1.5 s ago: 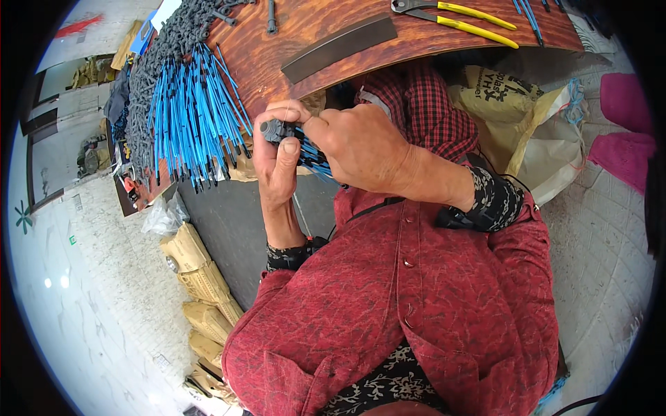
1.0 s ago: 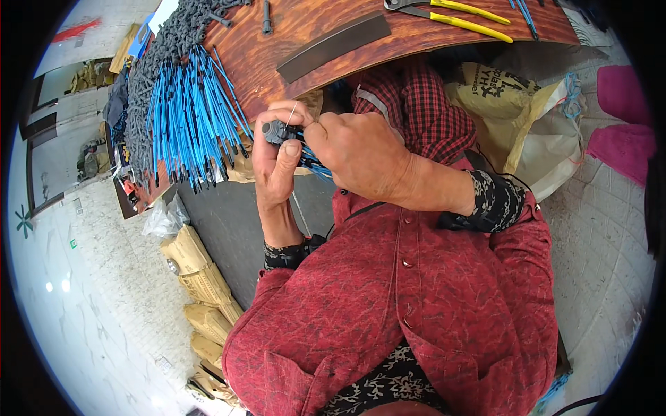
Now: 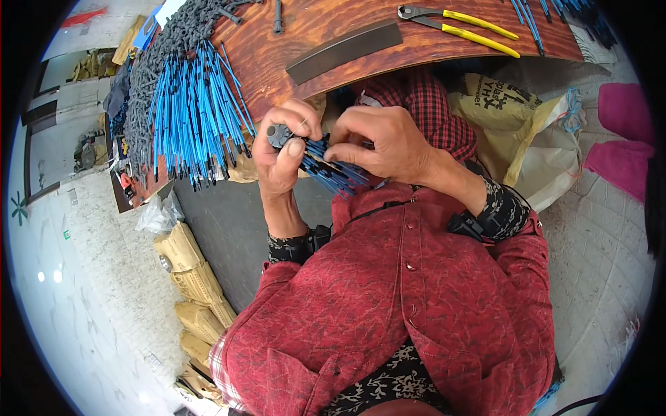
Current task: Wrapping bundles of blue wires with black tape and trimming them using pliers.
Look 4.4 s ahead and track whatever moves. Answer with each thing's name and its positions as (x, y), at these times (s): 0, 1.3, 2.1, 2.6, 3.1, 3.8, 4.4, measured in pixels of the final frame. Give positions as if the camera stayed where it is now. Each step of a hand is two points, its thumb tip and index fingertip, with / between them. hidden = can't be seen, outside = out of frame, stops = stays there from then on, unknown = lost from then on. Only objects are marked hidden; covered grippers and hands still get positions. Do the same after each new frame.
blue rod bundle with gray hub and tie wire: (314, 157) (305, 167) (316, 164) (319, 155) (314, 156) (319, 148) (320, 145)
left hand: (303, 145)/(304, 128) (294, 167)/(283, 110) (302, 159)/(300, 122) (304, 144)/(302, 109) (303, 151)/(297, 121) (315, 134)/(305, 105) (317, 128)/(307, 99)
right hand: (330, 158)/(340, 139) (318, 159)/(320, 145) (323, 146)/(329, 138) (327, 141)/(331, 133) (321, 141)/(328, 135) (326, 127)/(334, 120) (338, 118)/(326, 105)

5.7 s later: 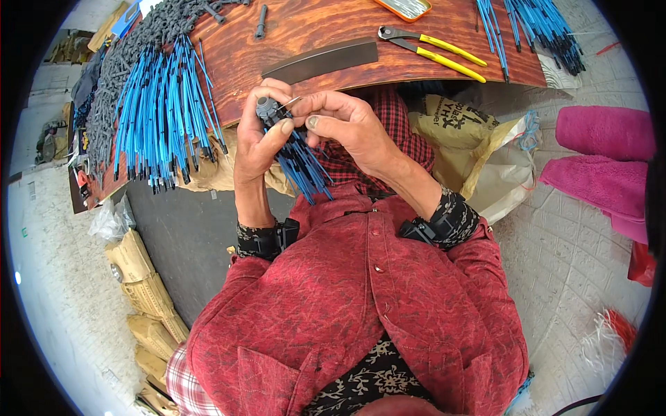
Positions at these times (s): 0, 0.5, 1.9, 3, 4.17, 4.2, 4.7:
blue rod bundle with gray hub and tie wire: (293, 149) (294, 148) (300, 149) (288, 155) (287, 158) (287, 158) (294, 166)
yellow-handled pliers: (430, 47) (430, 47) (430, 47) (365, 128) (353, 114) (354, 114) (365, 161)
left hand: (293, 126)/(285, 100) (293, 126)/(285, 101) (299, 127)/(291, 102) (298, 129)/(290, 106) (305, 140)/(298, 114) (306, 141)/(300, 114) (314, 162)/(311, 134)
right hand: (311, 122)/(296, 113) (310, 121)/(296, 113) (319, 115)/(321, 119) (402, 149)/(389, 133) (415, 126)/(404, 105) (412, 129)/(406, 107) (414, 153)/(428, 190)

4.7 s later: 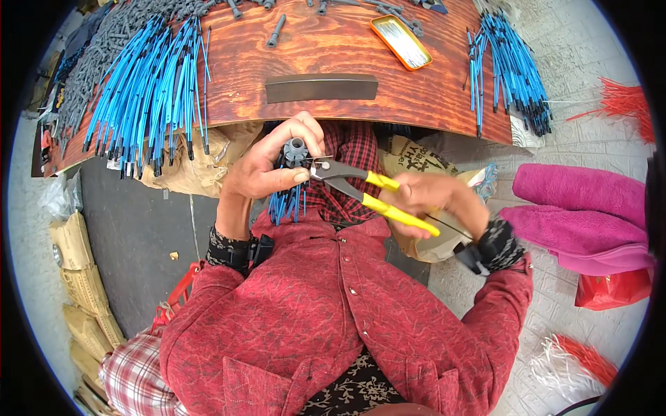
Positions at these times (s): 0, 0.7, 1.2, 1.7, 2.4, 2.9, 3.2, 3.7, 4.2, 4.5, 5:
blue rod bundle with gray hub and tie wire: (290, 183) (287, 177) (284, 176) (279, 171) (293, 179) (282, 183) (271, 183) (277, 180) (277, 170) (278, 168) (281, 173)
yellow-handled pliers: (369, 191) (365, 179) (351, 192) (383, 176) (435, 103) stops
left hand: (312, 183)/(312, 156) (303, 169)/(306, 142) (299, 170)/(306, 144) (292, 160)/(295, 135) (305, 173)/(303, 148) (289, 178)/(281, 154) (263, 182)/(268, 159) (270, 176)/(277, 152) (271, 157)/(276, 132) (276, 157)/(282, 129) (292, 159)/(288, 137)
right hand: (403, 191)/(403, 223) (396, 208)/(389, 175) (376, 184)/(347, 228) (402, 192)/(382, 182) (354, 152)/(353, 127) (300, 171)/(283, 163) (285, 176)/(277, 169) (282, 168)/(280, 162) (278, 177)/(295, 163) (281, 174)/(296, 168) (291, 174)/(300, 169)

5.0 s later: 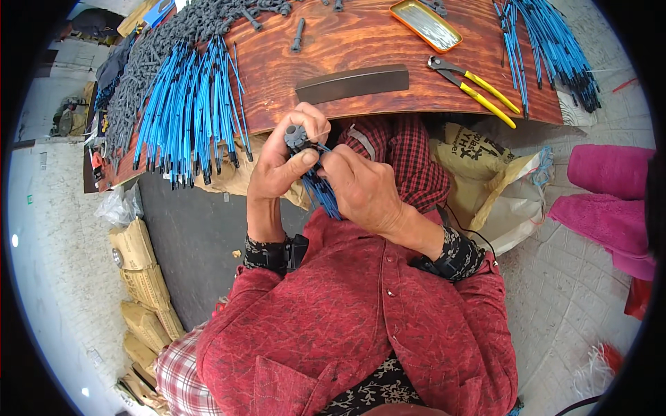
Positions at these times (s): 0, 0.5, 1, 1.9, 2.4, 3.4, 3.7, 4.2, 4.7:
blue rod bundle with gray hub and tie wire: (314, 174) (320, 169) (313, 176) (312, 175) (313, 176) (317, 176) (323, 175) (327, 173) (330, 174)
left hand: (319, 160)/(316, 138) (333, 153)/(322, 137) (307, 165)/(300, 149) (305, 168)/(297, 145) (306, 172)/(301, 133) (314, 164)/(311, 123) (321, 162)/(322, 104) (323, 155)/(328, 90) (331, 156)/(336, 94)
right hand: (328, 172)/(335, 168) (332, 167)/(337, 165) (334, 161)/(344, 155) (321, 153)/(323, 143) (320, 167)/(320, 146) (318, 157)/(329, 151) (326, 156)/(337, 152) (367, 130)/(360, 117) (358, 131)/(353, 118)

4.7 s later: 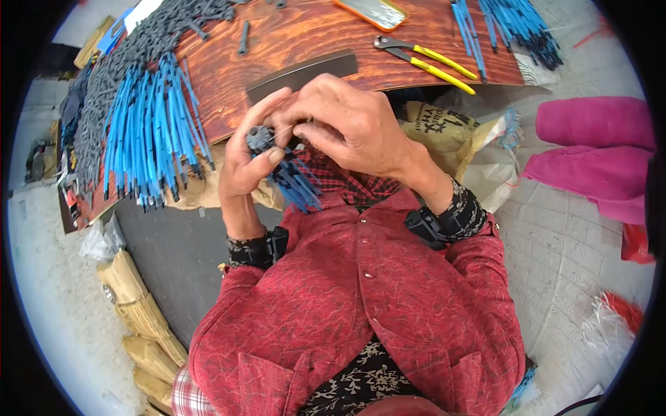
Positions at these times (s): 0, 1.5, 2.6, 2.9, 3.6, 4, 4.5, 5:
blue rod bundle with gray hub and tie wire: (286, 171) (281, 181) (272, 175) (271, 173) (275, 170) (283, 171) (291, 171) (296, 170)
yellow-handled pliers: (423, 58) (361, 160) (331, 163) (334, 158) (440, 59) stops
left hand: (284, 153)/(282, 91) (297, 165)/(311, 104) (280, 159)/(295, 117) (278, 154)/(290, 118) (284, 147)/(282, 80) (297, 148)/(296, 95) (307, 143)/(301, 100) (295, 161)/(319, 96)
right hand: (306, 122)/(298, 111) (369, 175)/(375, 189) (334, 187)/(343, 185) (338, 177)/(352, 170) (440, 76)/(448, 64) (317, 140)/(318, 127) (291, 144)/(300, 128) (306, 147)/(313, 135)

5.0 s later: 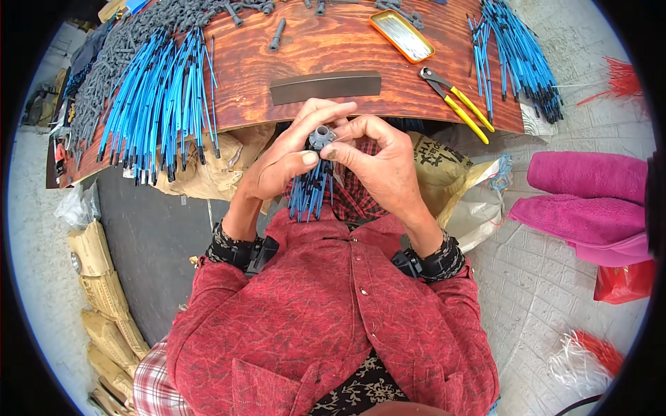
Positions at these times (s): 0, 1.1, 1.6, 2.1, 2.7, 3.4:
blue rod bundle with gray hub and tie wire: (313, 173) (320, 172) (321, 170) (301, 172) stops
left hand: (320, 164)/(348, 108) (308, 149)/(317, 118) (302, 140)/(314, 113) (279, 147)/(289, 116) (278, 158)/(289, 126) (270, 154)/(286, 125)
right hand: (326, 153)/(334, 143) (316, 150)/(327, 136) (309, 147)/(327, 133) (294, 150)/(306, 138) (290, 161)/(304, 151) (290, 158)/(310, 153)

